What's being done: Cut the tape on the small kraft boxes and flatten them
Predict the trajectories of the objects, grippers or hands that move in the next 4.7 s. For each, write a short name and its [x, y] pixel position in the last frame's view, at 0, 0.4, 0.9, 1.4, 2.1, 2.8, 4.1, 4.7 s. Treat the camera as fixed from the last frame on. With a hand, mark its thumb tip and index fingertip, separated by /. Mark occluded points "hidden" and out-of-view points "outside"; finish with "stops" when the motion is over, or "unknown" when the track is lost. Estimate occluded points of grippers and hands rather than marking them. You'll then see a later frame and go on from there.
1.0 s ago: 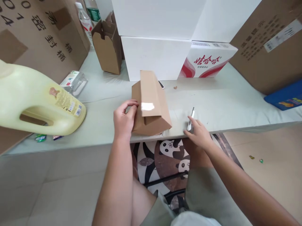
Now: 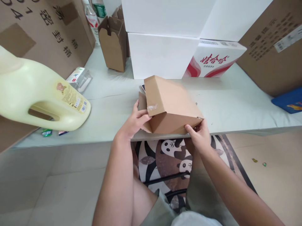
small kraft box: [170, 107] [169, 106] [177, 112] [176, 125] [181, 123] hidden hidden hidden
left hand: [150, 113]/[150, 113] [161, 120]/[154, 107] [144, 113]/[145, 112] [145, 110]/[141, 116] unknown
right hand: [184, 123]/[192, 117] [185, 126]/[190, 122] [212, 120]/[209, 125] [225, 132]/[219, 131] [218, 134]/[214, 137] unknown

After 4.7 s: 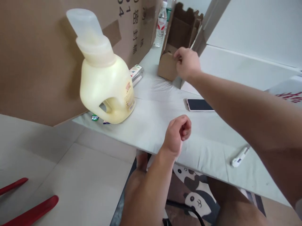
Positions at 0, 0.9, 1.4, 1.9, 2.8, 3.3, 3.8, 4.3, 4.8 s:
small kraft box: [175, 50] [235, 147] [233, 145] [236, 150] [232, 151] [228, 149] [229, 151] [219, 145] [219, 125]
left hand: [189, 116]/[186, 128] [216, 124]/[213, 121] [225, 119]/[204, 113] [228, 127]/[214, 117] [231, 128]/[214, 111] [217, 123]/[222, 124] [223, 128]/[227, 125] [214, 123]/[222, 123] [194, 112]/[200, 108]
right hand: [182, 64]/[175, 58] [281, 177]/[281, 179] [274, 178]/[271, 180] [297, 192]/outside [293, 192]/[289, 177] [282, 180]/[272, 178] [284, 186]/[270, 178] [296, 179]/[293, 165] [285, 179]/[265, 150]

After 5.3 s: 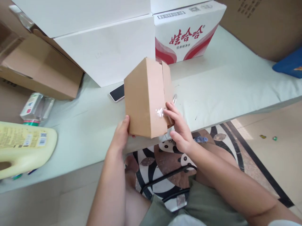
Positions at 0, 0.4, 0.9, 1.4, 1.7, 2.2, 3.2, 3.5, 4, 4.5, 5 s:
white utility knife: [175, 100] [175, 100] [175, 100] [171, 110] [169, 113] [175, 157] [160, 158] [160, 157] [163, 154] stops
small kraft box: [148, 98] [160, 105] [134, 121] [135, 121] [135, 121] [142, 117] stops
left hand: [129, 114]/[134, 124] [144, 124]/[147, 128] [121, 119]/[124, 107] [116, 120]/[122, 109] [117, 121]/[123, 110] [123, 120]/[128, 105] stops
right hand: [170, 134]/[163, 111] [171, 138]/[165, 120] [159, 151]/[148, 144] [165, 124]/[164, 120] [171, 117]/[171, 120] [177, 171]/[172, 181] [160, 202]/[166, 206] [163, 192]/[164, 200] [178, 202]/[174, 206] [173, 197]/[169, 199] [177, 199]/[172, 200]

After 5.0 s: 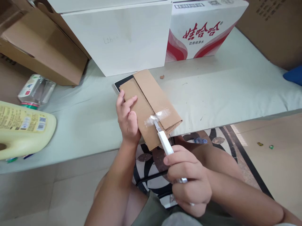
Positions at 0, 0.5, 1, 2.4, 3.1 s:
white utility knife: [169, 151] [170, 149] [171, 148] [207, 121] [188, 107]
small kraft box: [150, 109] [150, 109] [151, 109] [149, 107] [136, 100]
left hand: [131, 112]/[137, 98] [132, 112]/[137, 98] [133, 111]/[137, 98] [131, 112]/[135, 98] [116, 105]/[117, 102]
right hand: [184, 197]/[177, 197] [177, 186]/[172, 191] [180, 188]/[176, 192] [187, 143]/[187, 145] [167, 124]/[163, 114]

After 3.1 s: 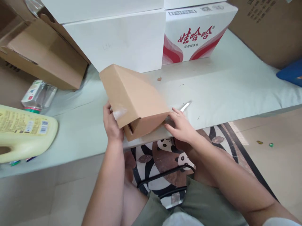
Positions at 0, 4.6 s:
small kraft box: [134, 102] [230, 27]
left hand: [116, 107]/[116, 104] [91, 110]/[100, 114]
right hand: [165, 124]/[161, 115] [214, 85]/[214, 80]

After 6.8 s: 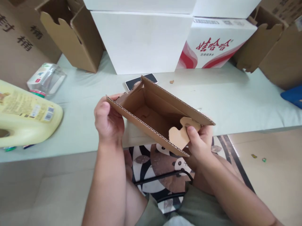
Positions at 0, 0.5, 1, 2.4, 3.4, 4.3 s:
small kraft box: [158, 118] [168, 118] [169, 119] [163, 96] [170, 100] [160, 114]
left hand: [104, 100]/[117, 99] [106, 94]/[121, 106] [131, 104]/[126, 104] unknown
right hand: [187, 126]/[191, 116] [204, 119]/[195, 126] [208, 127]/[191, 114] [189, 138]/[174, 114] [191, 133]/[186, 110] [188, 135]/[183, 122]

